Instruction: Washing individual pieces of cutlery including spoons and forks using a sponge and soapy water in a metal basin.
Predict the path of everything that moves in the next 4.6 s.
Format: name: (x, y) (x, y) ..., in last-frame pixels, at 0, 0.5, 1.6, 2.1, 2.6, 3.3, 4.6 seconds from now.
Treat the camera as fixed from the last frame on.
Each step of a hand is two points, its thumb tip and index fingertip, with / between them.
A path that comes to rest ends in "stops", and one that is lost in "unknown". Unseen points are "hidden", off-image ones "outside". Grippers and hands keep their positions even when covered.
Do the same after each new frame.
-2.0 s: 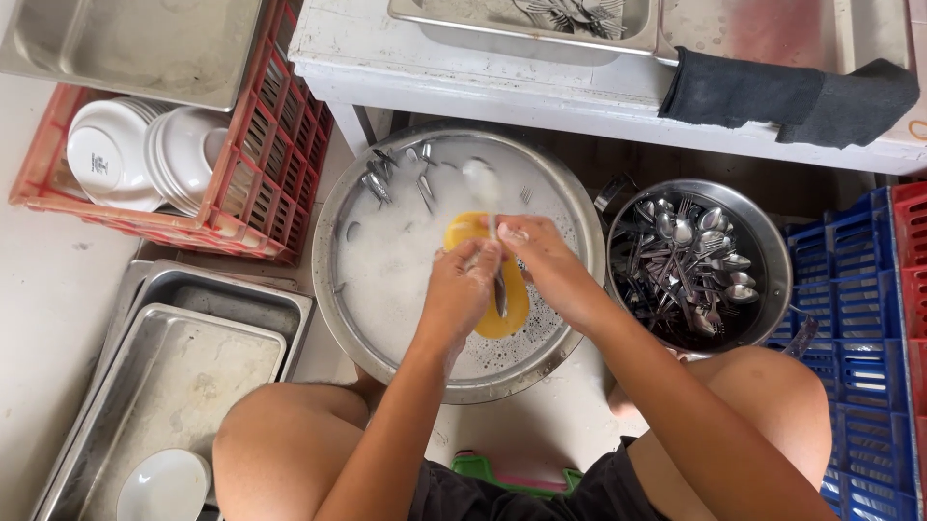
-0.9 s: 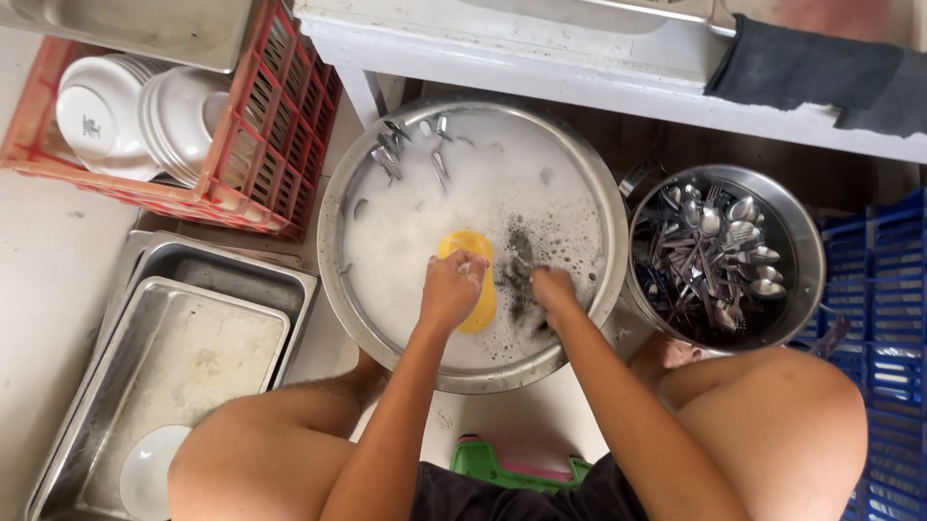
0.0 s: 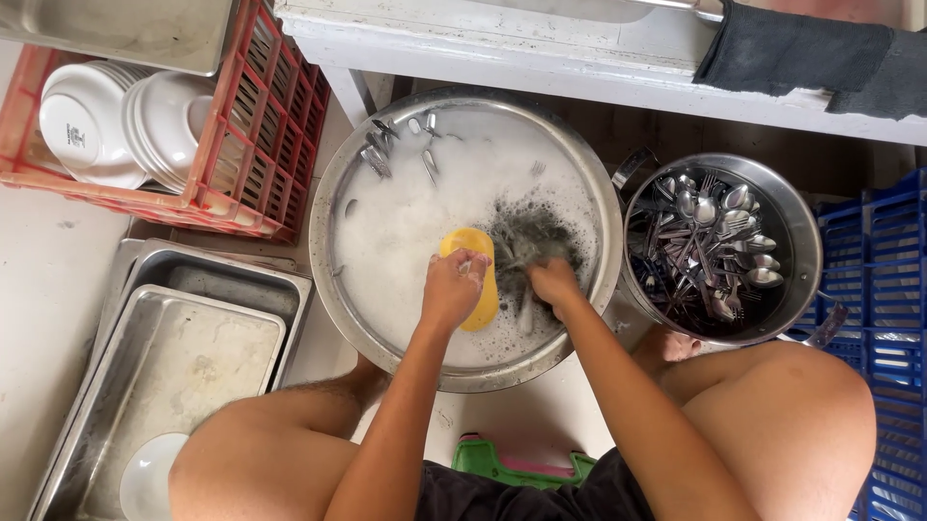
yellow sponge: (469, 278) (478, 266) (609, 273) (644, 282) (634, 265) (569, 249) (567, 252)
metal spoon: (527, 287) (552, 185) (653, 265) (735, 269) (744, 294) hidden hidden
left hand: (480, 258)/(485, 259) (490, 245)/(493, 246) (642, 276)/(625, 249) (661, 278)/(650, 251) (634, 259)/(610, 202) (524, 280)/(514, 260) (529, 318)/(508, 302)
right hand: (530, 266)/(531, 264) (563, 165)/(562, 179) (645, 248)/(637, 249) (706, 273)/(708, 258) (672, 271)/(666, 253) (565, 270)/(583, 232) (561, 275)/(585, 239)

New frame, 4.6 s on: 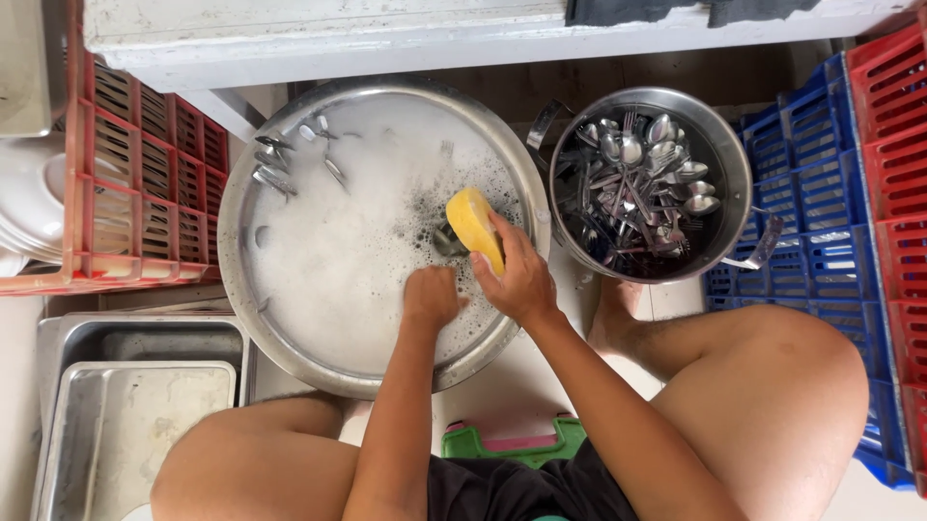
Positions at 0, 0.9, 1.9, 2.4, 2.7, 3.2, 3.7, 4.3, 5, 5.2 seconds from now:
yellow sponge: (475, 230) (477, 228) (473, 225) (471, 225) (467, 226) (452, 236) (423, 215) (362, 201) (377, 149) (397, 171)
metal spoon: hidden hidden hidden hidden hidden (384, 250) (368, 221) (355, 218) (336, 213) (341, 231)
left hand: (467, 301)/(444, 289) (469, 269)/(455, 293) (292, 214)/(338, 248) (383, 234)/(383, 231) (419, 268)/(417, 273) (386, 285)/(386, 267) (364, 232)/(390, 251) (338, 236)/(377, 226) (336, 239)/(356, 199) (338, 241)/(366, 194)
right hand: (473, 256)/(491, 213) (472, 250)/(493, 212) (471, 247)/(492, 214) (469, 249)/(491, 215) (466, 249)/(487, 213) (457, 265)/(457, 229) (411, 219)/(435, 177) (389, 243)/(328, 161) (415, 169)/(352, 144) (416, 185)/(375, 171)

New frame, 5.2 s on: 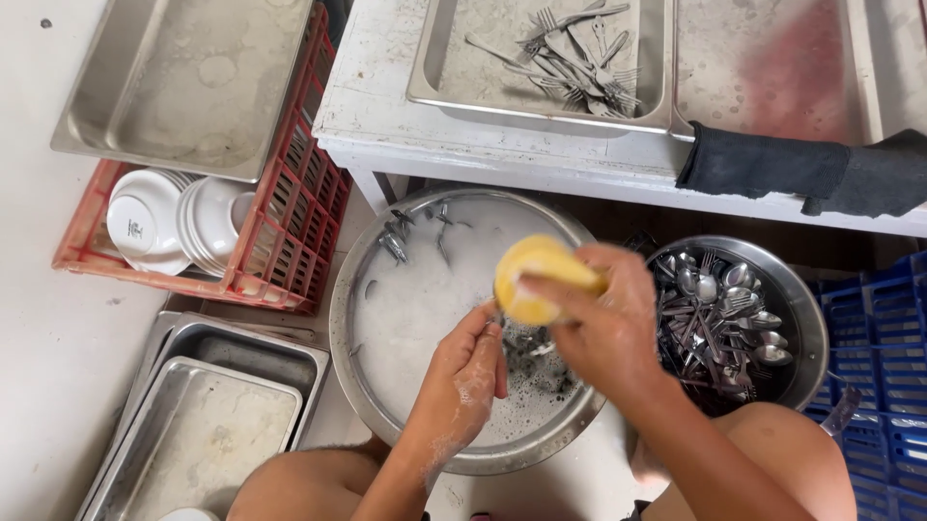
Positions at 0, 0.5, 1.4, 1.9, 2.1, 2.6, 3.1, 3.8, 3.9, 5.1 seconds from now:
yellow sponge: (545, 281) (554, 311) (603, 288) (601, 304) (548, 347) (558, 373) (609, 302) (565, 327) (559, 330) (562, 320)
metal spoon: (494, 318) (494, 344) (537, 330) (536, 323) (521, 296) (523, 299) (545, 338) (516, 326) (512, 327) hidden
left hand: (495, 328)/(517, 293) (512, 331)/(515, 353) (541, 338)/(549, 324) (525, 318)/(541, 298) (496, 296)/(510, 280) (512, 300)/(523, 289) (536, 319)/(555, 325) (518, 342)/(524, 303) (518, 342)/(524, 303) (513, 340)/(530, 296)
right hand: (552, 293)/(532, 279) (566, 335)/(537, 306) (600, 317)/(596, 263) (598, 324)/(587, 288) (550, 364)/(524, 338) (560, 372)/(535, 374) (608, 323)/(598, 282) (568, 338)/(544, 317) (565, 337)/(542, 316) (570, 345)/(545, 303)

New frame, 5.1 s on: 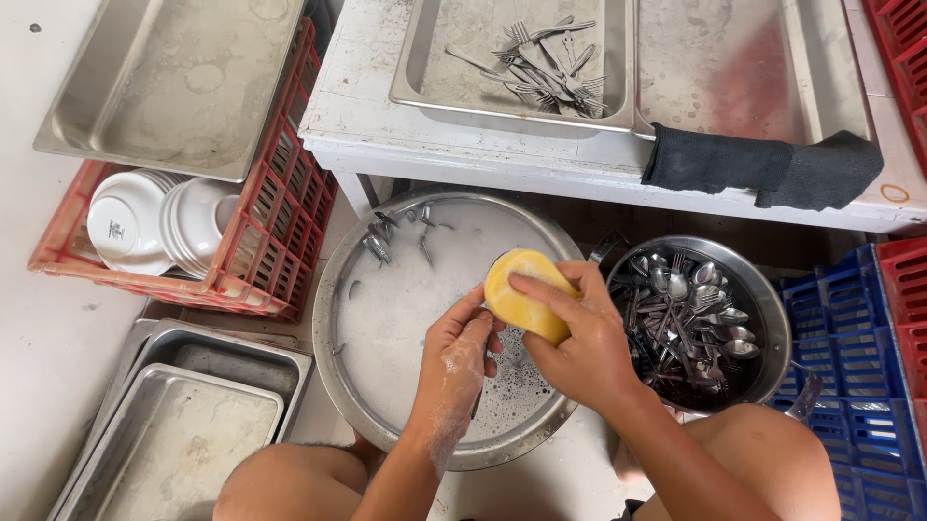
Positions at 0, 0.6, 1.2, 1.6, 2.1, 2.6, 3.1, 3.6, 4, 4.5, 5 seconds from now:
yellow sponge: (529, 294) (524, 314) (542, 334) (504, 339) (504, 339) (457, 350) (446, 340) (456, 345) (454, 342) (457, 342) (470, 322)
metal spoon: hidden (486, 329) (472, 320) (511, 325) (536, 300) (517, 323) (502, 321) (510, 358) (489, 302) (516, 359) (508, 283)
left hand: (487, 320)/(502, 280) (475, 319)/(493, 277) (466, 283)/(484, 285) (508, 295)/(528, 310) (511, 339)/(518, 358) (472, 335)/(468, 339) (467, 343)/(453, 318) (478, 346)/(463, 321) (476, 342)/(460, 318) (480, 343)/(465, 318) (482, 325)/(477, 300)
right hand: (540, 325)/(515, 283) (541, 349)/(506, 300) (571, 357)/(528, 320) (531, 324)/(504, 308) (544, 269)/(527, 287) (505, 308)/(504, 308) (493, 308)/(495, 309) (498, 342)/(507, 338) (487, 300)/(489, 297) (506, 350)/(516, 338) (508, 280)/(504, 270)

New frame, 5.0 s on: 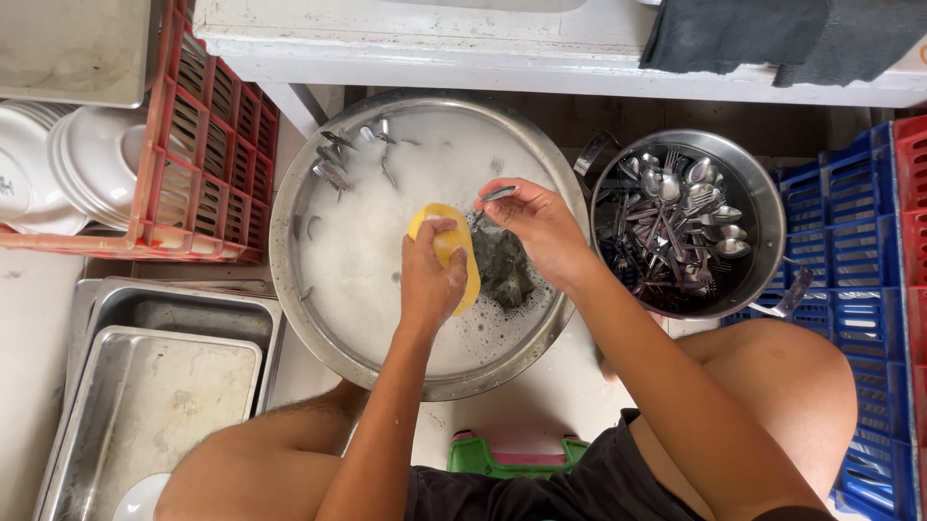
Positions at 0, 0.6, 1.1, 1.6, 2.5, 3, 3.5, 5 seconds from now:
yellow sponge: (443, 259) (553, 246) (653, 260) (655, 246) (554, 255) (539, 252) (547, 241) (483, 224)
metal spoon: (485, 207) (569, 222) (643, 260) hidden hidden hidden hidden hidden
left hand: (460, 256)/(452, 228) (554, 225)/(543, 208) (629, 262)/(619, 237) (619, 241)/(599, 206) (483, 249)/(484, 231) (476, 291)/(484, 252) (472, 282)/(466, 278) (445, 275)/(464, 243)
right hand: (485, 203)/(479, 192) (569, 205)/(567, 201) (647, 253)/(642, 245) (647, 257)/(642, 230) (543, 256)/(547, 218) (530, 251)/(540, 224) (537, 240)/(543, 215) (487, 226)/(493, 192)

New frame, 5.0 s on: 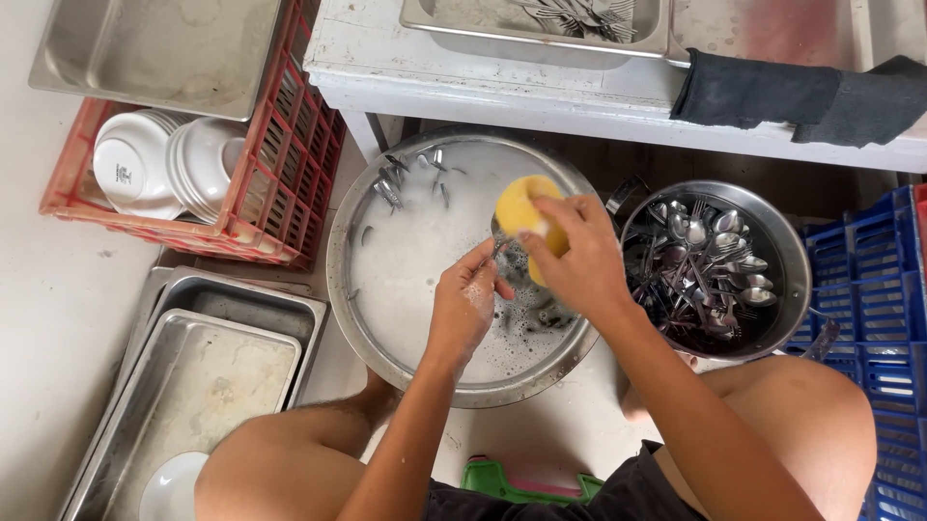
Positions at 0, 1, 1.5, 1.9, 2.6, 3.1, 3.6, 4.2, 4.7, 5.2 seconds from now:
yellow sponge: (530, 220) (506, 299) (557, 243) (548, 258) (517, 263) (520, 332) (506, 331) (555, 241) stops
metal spoon: (492, 252) (474, 254) (520, 295) (500, 268) (488, 304) (482, 323) (476, 314) (504, 289) (511, 275) (525, 288)
left hand: (488, 272)/(506, 248) (471, 251)/(479, 222) (519, 280)/(538, 271) (500, 275)/(480, 248) (479, 270)/(495, 252) (482, 259)/(492, 235) (451, 239)/(486, 244) (497, 272)/(526, 281) (505, 279)/(527, 278) (511, 301)/(532, 288)
right hand: (528, 233)/(536, 206) (518, 321)/(502, 302) (562, 263)/(557, 238) (554, 273)/(543, 251) (519, 284)/(511, 257) (505, 334)/(497, 303) (521, 354)/(500, 332) (557, 259)/(555, 238) (561, 246)/(566, 221) (564, 251)/(564, 236)

